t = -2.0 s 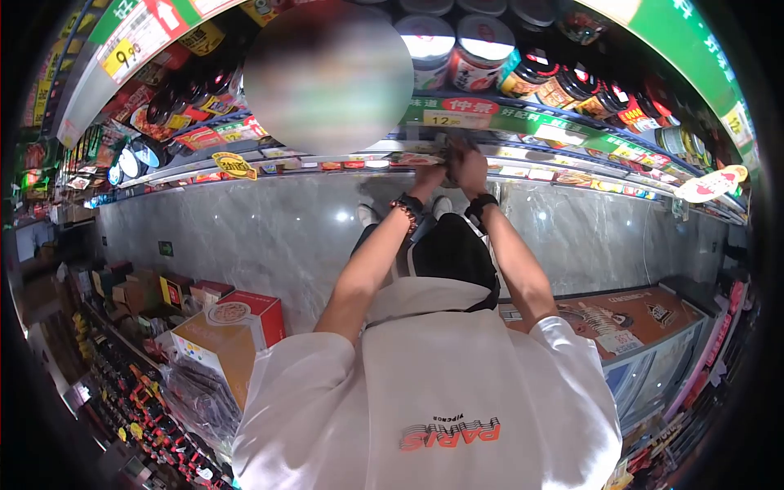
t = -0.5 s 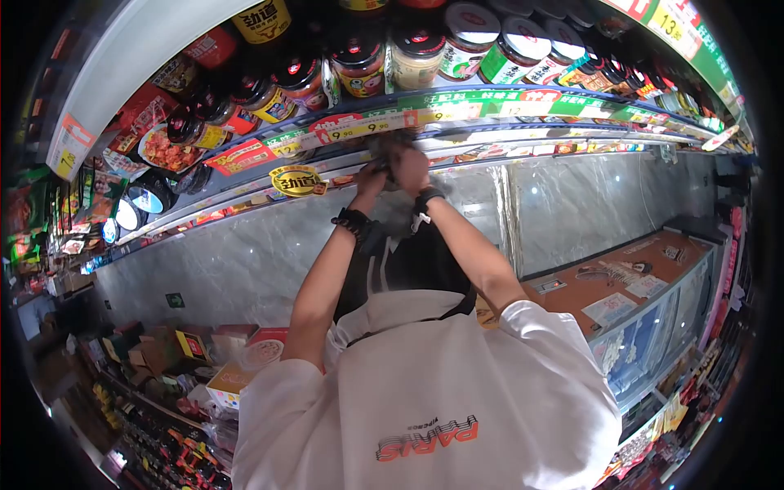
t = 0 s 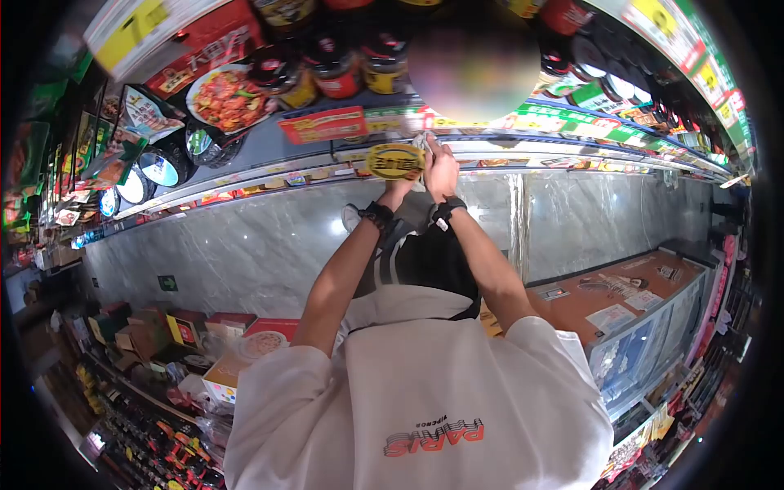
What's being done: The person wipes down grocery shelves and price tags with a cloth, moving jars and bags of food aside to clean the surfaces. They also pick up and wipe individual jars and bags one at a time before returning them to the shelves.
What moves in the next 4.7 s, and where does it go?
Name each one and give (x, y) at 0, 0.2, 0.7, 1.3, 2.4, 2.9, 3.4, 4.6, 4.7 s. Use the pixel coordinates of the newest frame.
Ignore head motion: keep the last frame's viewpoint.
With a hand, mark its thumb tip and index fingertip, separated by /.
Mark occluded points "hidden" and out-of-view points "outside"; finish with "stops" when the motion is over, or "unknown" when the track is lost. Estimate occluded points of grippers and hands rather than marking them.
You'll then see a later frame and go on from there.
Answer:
grey cleaning cloth: (424, 153) (406, 155) (351, 162) (335, 164) (384, 220) (383, 211) (353, 165) (379, 163) (401, 160)
left hand: (418, 167)/(414, 158) (395, 167)/(395, 157) (350, 179)/(350, 165) (332, 182)/(331, 168) (375, 227)/(380, 216) (375, 223)/(373, 210) (347, 166)/(344, 167) (373, 163)/(377, 165) (396, 161)/(400, 161)
right hand: (430, 153)/(432, 136) (400, 161)/(407, 145) (359, 161)/(363, 152) (341, 166)/(346, 149) (387, 214)/(405, 202) (384, 218)/(393, 195) (359, 180)/(368, 161) (390, 159)/(398, 155) (407, 158)/(414, 155)

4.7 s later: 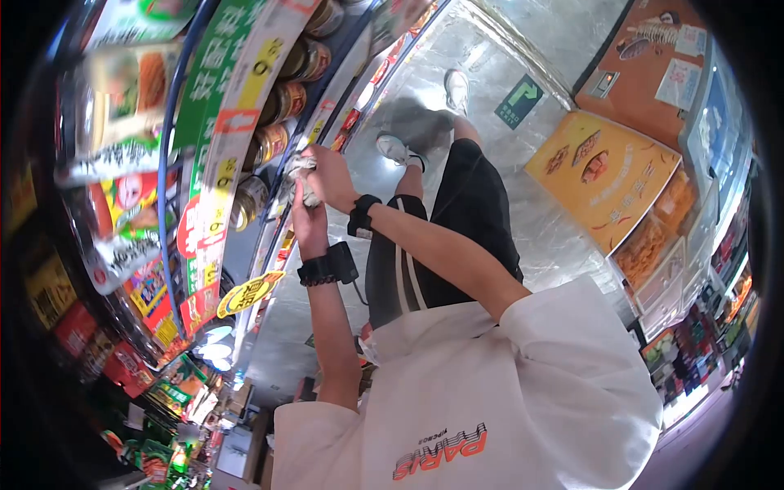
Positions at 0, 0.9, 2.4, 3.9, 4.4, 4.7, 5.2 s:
grey cleaning cloth: (303, 175) (342, 116) (397, 19) outside hidden hidden hidden
left hand: (298, 184)/(307, 171) (329, 114)/(343, 107) (404, 36)/(392, 30) outside outside unknown
right hand: (303, 170)/(307, 155) (346, 97)/(353, 86) outside outside unknown

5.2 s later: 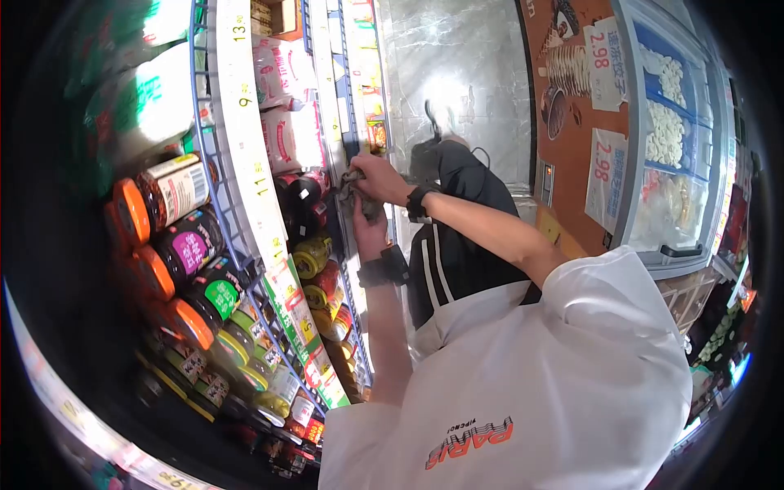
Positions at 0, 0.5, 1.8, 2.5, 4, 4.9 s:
grey cleaning cloth: (358, 194) (342, 80) outside outside outside outside
left hand: (375, 200)/(360, 187) (359, 86)/(348, 82) (345, 3)/(333, 5) (353, 0)/outside outside outside
right hand: (359, 180)/(354, 170) (333, 66)/(332, 59) outside outside outside outside

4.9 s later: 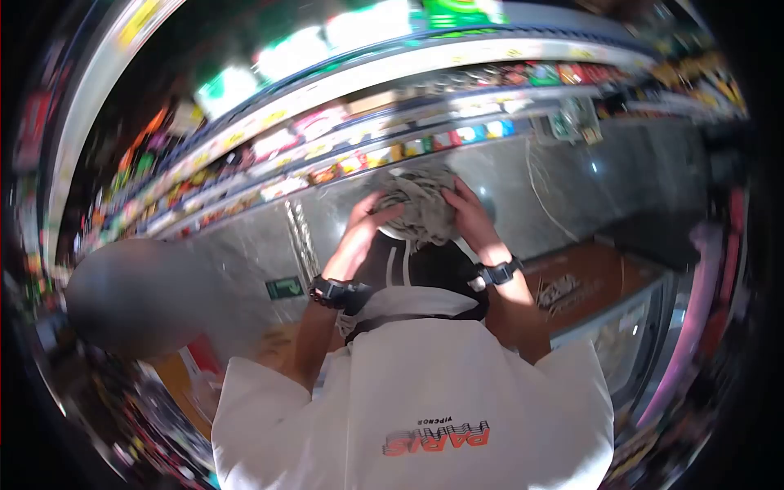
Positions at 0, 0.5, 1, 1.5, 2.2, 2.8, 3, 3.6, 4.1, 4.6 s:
grey cleaning cloth: (416, 206) (308, 272) (234, 291) (241, 180) (300, 149) (232, 184) (198, 213) (152, 241) (132, 269) (142, 242)
red-label jar with black lid: hidden hidden (223, 164) (223, 164) (214, 185) (205, 205) (192, 235) (158, 262) (153, 274) (152, 267)
left hand: (397, 208)/(398, 191) (308, 291)/(302, 270) (230, 290)/(230, 285) (233, 185)/(226, 177) (238, 168)/(229, 161) (214, 211)/(200, 196) (200, 241)/(187, 220) (166, 267)/(152, 248) (163, 277)/(151, 258) (160, 278)/(149, 252)
right hand: (445, 188)/(440, 175) (311, 290)/(305, 240) (228, 303)/(228, 271) (237, 179)/(242, 176) (305, 133)/(306, 130) (228, 184)/(233, 178) (194, 215)/(198, 195) (155, 246)/(148, 228) (139, 275)/(125, 260) (143, 249)/(139, 230)

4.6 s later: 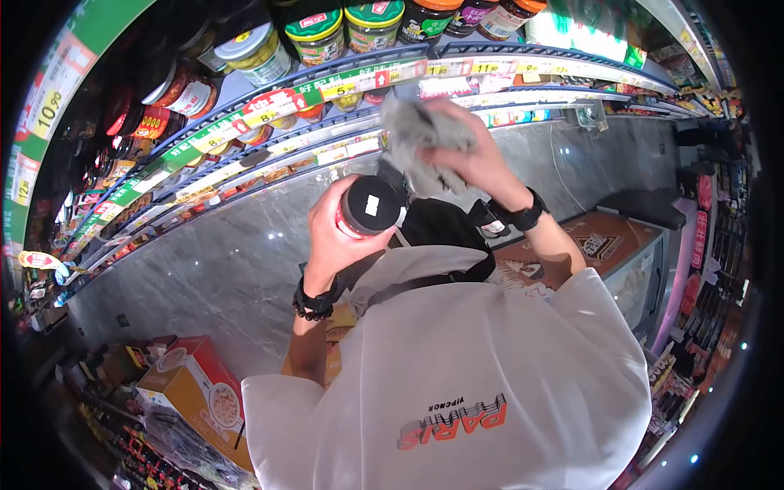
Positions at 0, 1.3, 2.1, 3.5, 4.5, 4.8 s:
grey cleaning cloth: (423, 145) (459, 142) (385, 172) (513, 155) (408, 99) (411, 99)
red-label jar with black lid: (368, 208) (418, 150) (402, 218) (424, 97) hidden hidden
left hand: (392, 227)/(364, 179) (448, 166)/(419, 153) (403, 229)/(390, 200) (429, 93)/(416, 73) (377, 101)/(376, 82) (386, 89)/(385, 75)
right hand: (419, 159)/(411, 121) (460, 152)/(464, 122) (390, 187)/(369, 159) (513, 152)/(511, 137) (416, 106)/(402, 86) (419, 108)/(409, 89)

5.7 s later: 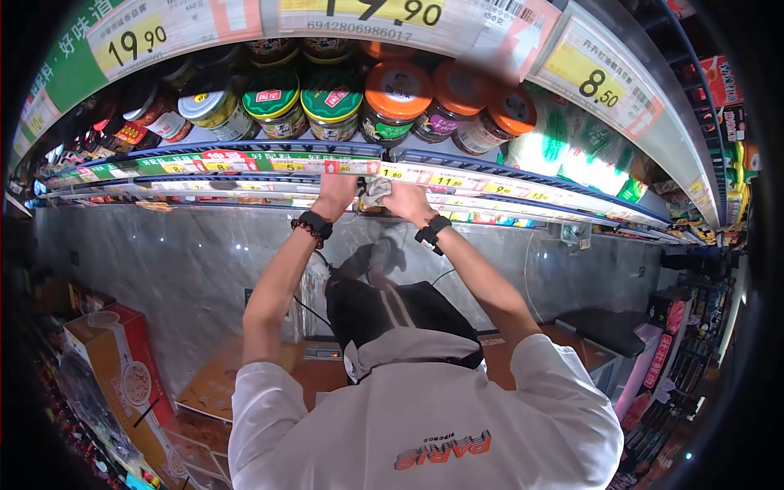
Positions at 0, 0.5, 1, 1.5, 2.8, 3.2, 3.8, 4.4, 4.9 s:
grey cleaning cloth: (376, 189) (379, 192) (377, 207) (386, 257) (245, 300) (286, 253) (292, 275) (238, 314) (298, 266)
red-label jar with black lid: (356, 187) (353, 206) (304, 262) (282, 285) (225, 301) (235, 291) (246, 309) (224, 283) (259, 292)
left hand: (350, 177)/(356, 169) (359, 226)/(358, 194) (329, 273)/(302, 243) (312, 301)/(294, 257) (264, 304)/(243, 261) (266, 305)/(251, 262) (277, 323)/(260, 277) (250, 298)/(235, 264) (283, 309)/(280, 263)
right hand: (385, 199)/(386, 179) (386, 196)/(386, 184) (395, 220)/(386, 186) (388, 265)/(401, 219) (244, 307)/(240, 276) (286, 252)/(287, 227) (282, 281)/(296, 237) (244, 330)/(226, 312) (301, 274)/(311, 241)

